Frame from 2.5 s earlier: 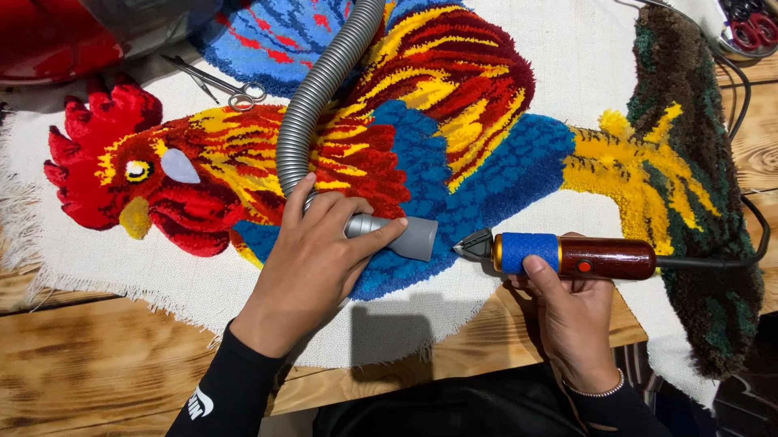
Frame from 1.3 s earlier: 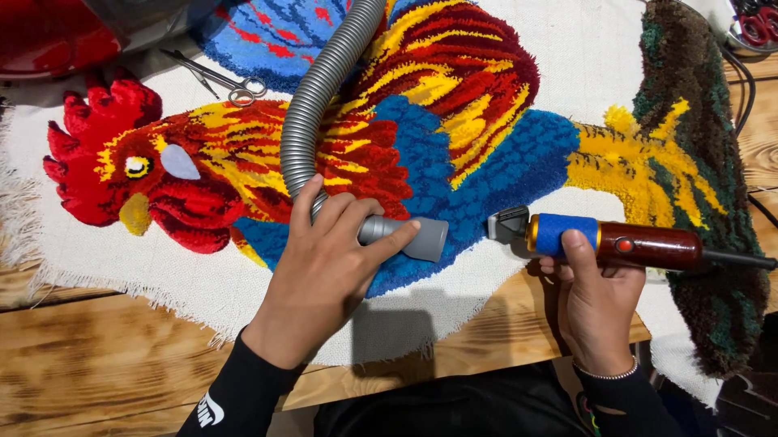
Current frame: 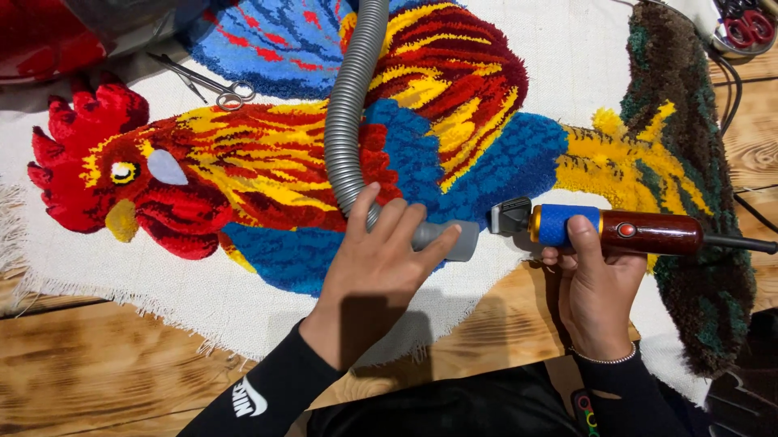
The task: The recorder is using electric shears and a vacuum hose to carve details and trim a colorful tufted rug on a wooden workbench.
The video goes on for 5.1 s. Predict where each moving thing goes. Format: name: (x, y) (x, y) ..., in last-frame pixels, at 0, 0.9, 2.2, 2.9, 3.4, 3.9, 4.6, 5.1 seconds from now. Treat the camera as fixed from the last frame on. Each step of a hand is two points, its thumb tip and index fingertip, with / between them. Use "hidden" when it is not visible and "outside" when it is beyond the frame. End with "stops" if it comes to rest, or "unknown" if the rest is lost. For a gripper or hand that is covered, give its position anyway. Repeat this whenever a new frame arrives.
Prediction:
dark red electric shears with blue grip: (602, 229) (580, 221) (569, 226) (572, 222) (579, 226) (563, 231) (556, 236) (545, 241)
gray ribbed vacuum hose: (342, 140) (303, 138) (302, 138) (301, 137) (295, 139) (294, 139) (283, 138) (279, 139)
left hand: (421, 253)/(453, 225) (384, 243)/(425, 215) (377, 248)/(422, 217) (375, 248)/(421, 214) (370, 250)/(414, 218) (367, 249)/(413, 217) (359, 258)/(400, 220) (358, 256)/(395, 223)
right hand: (579, 218)/(580, 221) (557, 215)/(565, 223) (546, 226)/(562, 218) (546, 223)/(560, 220) (553, 223)/(571, 217) (536, 231)/(555, 226) (529, 237)/(550, 233) (519, 242)/(537, 232)

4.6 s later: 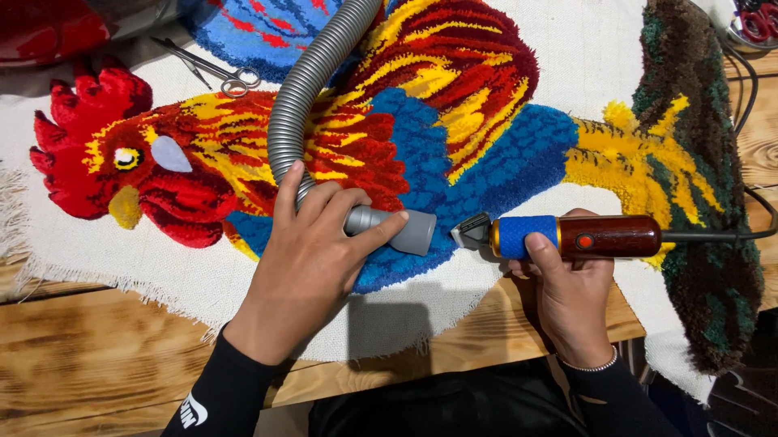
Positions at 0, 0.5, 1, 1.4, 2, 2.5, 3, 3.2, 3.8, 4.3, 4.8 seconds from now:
dark red electric shears with blue grip: (560, 237) (549, 241) (561, 238) (551, 241) (537, 243) (564, 228) (599, 184) (549, 219) (561, 226) (546, 231) (537, 241)
left hand: (360, 256)/(403, 218) (359, 253)/(397, 221) (353, 260)/(404, 226) (358, 256)/(396, 227) (357, 256)/(394, 227) (350, 259)/(389, 231) (355, 257)/(388, 230) (344, 261)/(385, 234) (362, 247)/(403, 222) (359, 249)/(400, 221) (343, 247)/(389, 221)
right hand: (532, 237)/(554, 233) (522, 242)/(541, 232) (537, 245)/(548, 234) (527, 247)/(533, 236) (515, 251)/(522, 239) (538, 240)/(570, 204) (578, 198)/(591, 157) (548, 214)/(543, 203) (557, 216)/(564, 206) (542, 221)/(546, 211) (532, 231)/(537, 220)

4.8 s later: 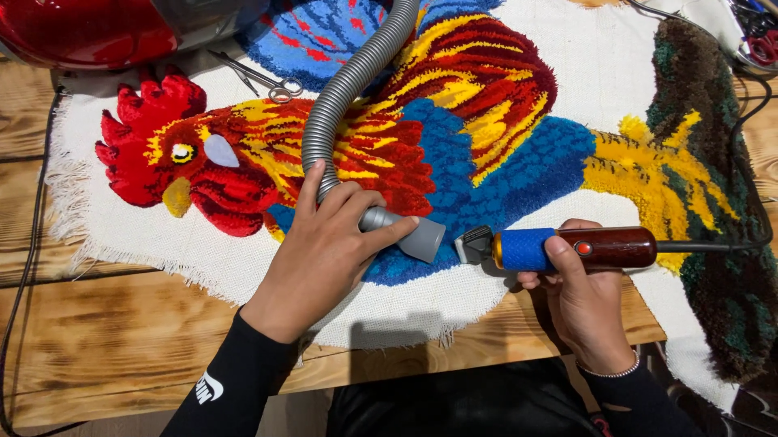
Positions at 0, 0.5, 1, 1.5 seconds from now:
dark red electric shears with blue grip: (558, 249) (555, 252) (556, 260) (572, 259)
left hand: (369, 247)/(414, 223) (362, 254)/(408, 230) (362, 257)/(405, 233) (384, 261)/(422, 240)
right hand: (554, 239)/(558, 229) (549, 244)/(557, 234) (549, 255)/(557, 239) (567, 258)/(561, 250)

